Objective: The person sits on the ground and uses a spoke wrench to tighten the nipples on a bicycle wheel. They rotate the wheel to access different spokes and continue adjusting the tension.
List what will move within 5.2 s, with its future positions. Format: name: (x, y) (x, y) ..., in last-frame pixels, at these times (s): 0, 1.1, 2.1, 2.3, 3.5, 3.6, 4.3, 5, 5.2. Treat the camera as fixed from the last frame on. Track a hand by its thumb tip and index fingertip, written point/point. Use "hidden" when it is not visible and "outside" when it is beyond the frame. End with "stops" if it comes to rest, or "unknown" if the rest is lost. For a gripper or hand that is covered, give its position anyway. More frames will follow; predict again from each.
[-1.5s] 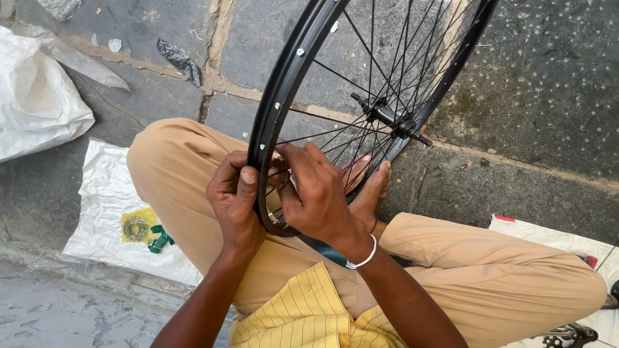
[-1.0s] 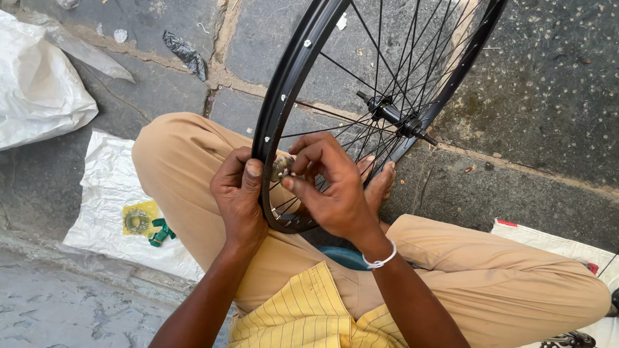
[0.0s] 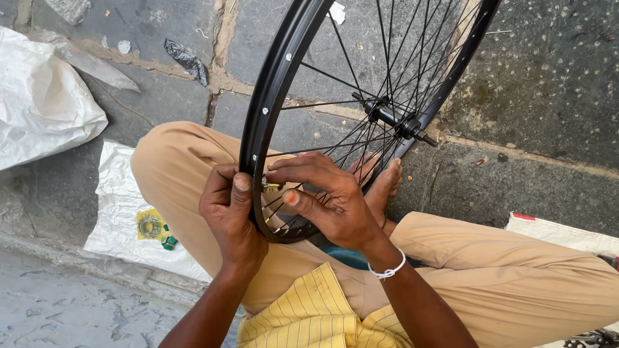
left hand: (239, 176)/(248, 176) (247, 182)/(260, 168) (254, 184)/(256, 167) (253, 187)/(266, 175) (249, 190)/(261, 174) (249, 184)/(257, 163) (246, 177)/(258, 165) stops
right hand: (280, 200)/(272, 176) (274, 197)/(280, 181) (280, 185)/(286, 168) (278, 194)/(284, 180) (273, 199)/(291, 191) (272, 188)/(286, 173) (273, 187)/(284, 174) (271, 188)/(284, 172) (271, 192)/(285, 180)

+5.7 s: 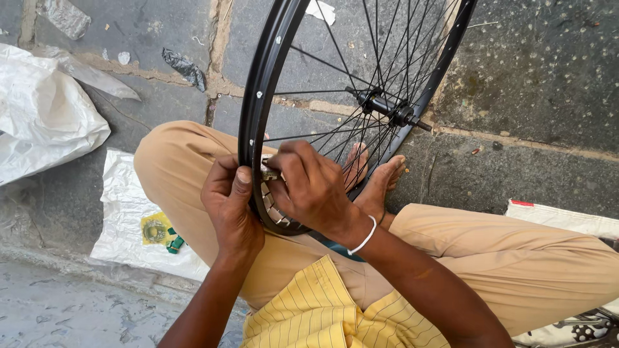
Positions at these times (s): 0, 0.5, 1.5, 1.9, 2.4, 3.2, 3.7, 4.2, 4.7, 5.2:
black spoked bicycle wheel: (383, 106) (381, 107) (356, 103) (345, 103) (354, 102) (360, 101) (359, 99) (361, 103) (373, 101) (381, 99)
round metal spoke wrench: (270, 171) (267, 162) (263, 175) (265, 179) (279, 182) (268, 177) (266, 175) (267, 177) (255, 156) (251, 155)
left hand: (242, 165)/(248, 156) (243, 172)/(259, 158) (240, 177)/(252, 174) (238, 175)/(253, 169) (249, 183)/(260, 171) (241, 179)/(258, 180) (239, 181)/(256, 178) (226, 179)/(247, 163) (222, 154)/(232, 151) (228, 161)/(232, 144)
right hand: (270, 172)/(277, 156) (267, 179)/(278, 167) (276, 189)/(270, 167) (274, 201)/(271, 166) (282, 186)/(274, 148) (283, 200)/(264, 160) (282, 200)/(269, 165) (266, 190)/(271, 173) (266, 183)/(252, 141) (263, 168)/(248, 131)

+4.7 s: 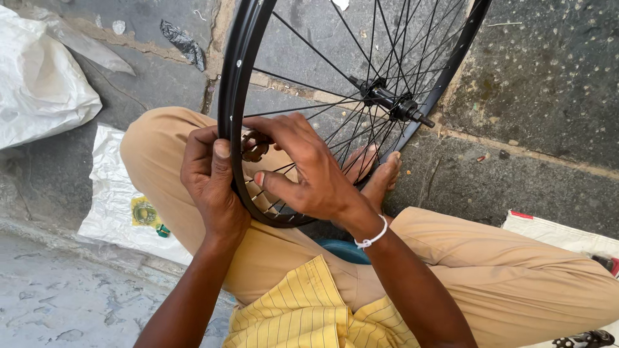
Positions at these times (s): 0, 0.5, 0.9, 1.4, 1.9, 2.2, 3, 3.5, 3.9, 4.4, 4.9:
black spoked bicycle wheel: (386, 100) (393, 98) (388, 95) (387, 94) (388, 103) (385, 100) (386, 100) (389, 102) (384, 81) (399, 97) (398, 98)
round metal spoke wrench: (254, 146) (250, 144) (258, 149) (258, 140) (251, 145) (249, 145) (250, 150) (254, 153) (263, 143) (283, 147) (280, 153)
left hand: (220, 142)/(230, 138) (225, 150)/(230, 131) (227, 154)/(244, 139) (231, 147)/(252, 137) (222, 151)/(247, 139) (217, 151)/(242, 142) (217, 157)/(244, 144) (220, 161)/(248, 152) (231, 156)/(254, 136) (254, 159)/(279, 140) (253, 164)/(275, 146)
right hand: (264, 176)/(252, 130) (261, 159)/(249, 119) (266, 166)/(269, 136) (564, 55)/(571, 53) (429, 113)/(431, 110) (431, 111)/(433, 105) (452, 73)/(453, 67) (456, 76)/(459, 73) (476, 67)/(456, 98) (470, 76)/(448, 118) (407, 142)/(408, 139)

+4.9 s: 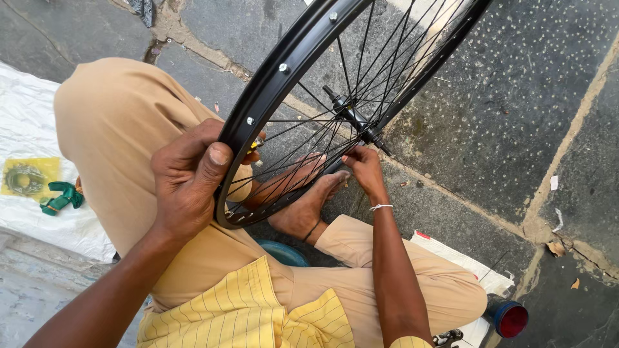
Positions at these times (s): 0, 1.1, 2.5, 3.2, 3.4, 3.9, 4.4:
black spoked bicycle wheel: (354, 118) (352, 117) (353, 121) (360, 128) (360, 131) (367, 137) (369, 140)
round metal spoke wrench: (255, 144) (255, 145) (254, 149) (229, 151) (238, 159) stops
left hand: (225, 150)/(247, 136) (218, 155)/(243, 142) (219, 158)/(232, 147) (196, 149)/(205, 153) (200, 148)/(201, 137) (207, 152)/(215, 145) (210, 148)/(214, 143)
right hand: (343, 158)/(343, 155) (348, 155)/(345, 151) (372, 128)/(374, 141) (238, 182)/(234, 129) (247, 180)/(253, 154) (243, 169)/(252, 128) (240, 162)/(237, 124)

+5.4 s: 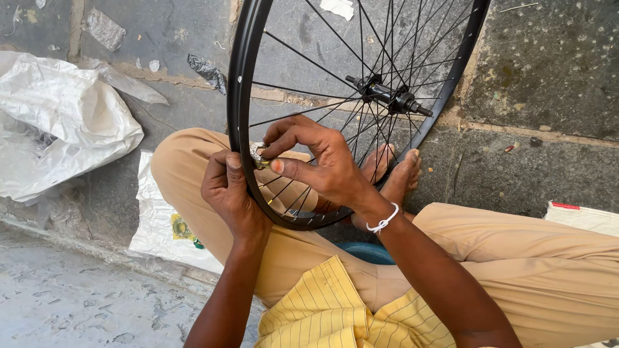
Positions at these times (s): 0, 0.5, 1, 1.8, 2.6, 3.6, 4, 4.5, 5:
black spoked bicycle wheel: (383, 94) (386, 96) (383, 99) (358, 105) (347, 95) (360, 92) (355, 96) (363, 93) (375, 93)
round metal spoke wrench: (259, 156) (265, 156) (262, 158) (294, 145) (254, 169) (265, 155) (264, 157) (263, 159) (261, 162)
left hand: (229, 151)/(245, 159) (234, 157)/(244, 152) (234, 164)/(244, 158) (229, 136)/(210, 126) (234, 162)/(248, 162) (233, 152)/(251, 154) (229, 159)/(246, 167) (232, 162)/(248, 162) (230, 161)/(253, 152)
right hand: (272, 177)/(267, 151) (268, 166)/(261, 126) (276, 178)/(265, 151) (280, 161)/(301, 135) (258, 180)/(256, 163) (270, 156)/(264, 147) (268, 178)/(260, 139) (273, 177)/(264, 145) (266, 184)/(263, 160)

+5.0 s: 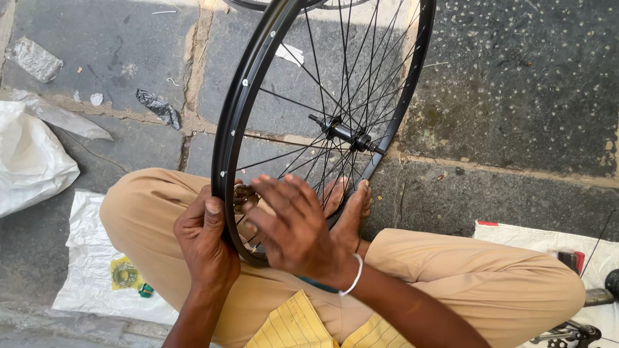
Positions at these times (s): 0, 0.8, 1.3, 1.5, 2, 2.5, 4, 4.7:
black spoked bicycle wheel: (344, 133) (338, 131) (337, 133) (339, 134) (343, 131) (341, 135) (325, 144) (350, 142)
round metal spoke wrench: (245, 197) (243, 197) (252, 193) (250, 199) (254, 194) (250, 193) (256, 196) (259, 206)
left hand: (211, 198)/(232, 188) (216, 200)/(228, 201) (226, 203)/(241, 198) (223, 202)/(230, 198) (226, 195)/(231, 197) (221, 201)/(240, 188) (226, 210)/(217, 192) (231, 200)/(244, 209)
right hand: (249, 218)/(249, 195) (253, 218)/(242, 188) (260, 214)/(255, 183) (255, 201)/(250, 182) (264, 208)/(252, 175) (255, 217)/(255, 191) (263, 199)/(261, 199) (262, 201)/(264, 195)

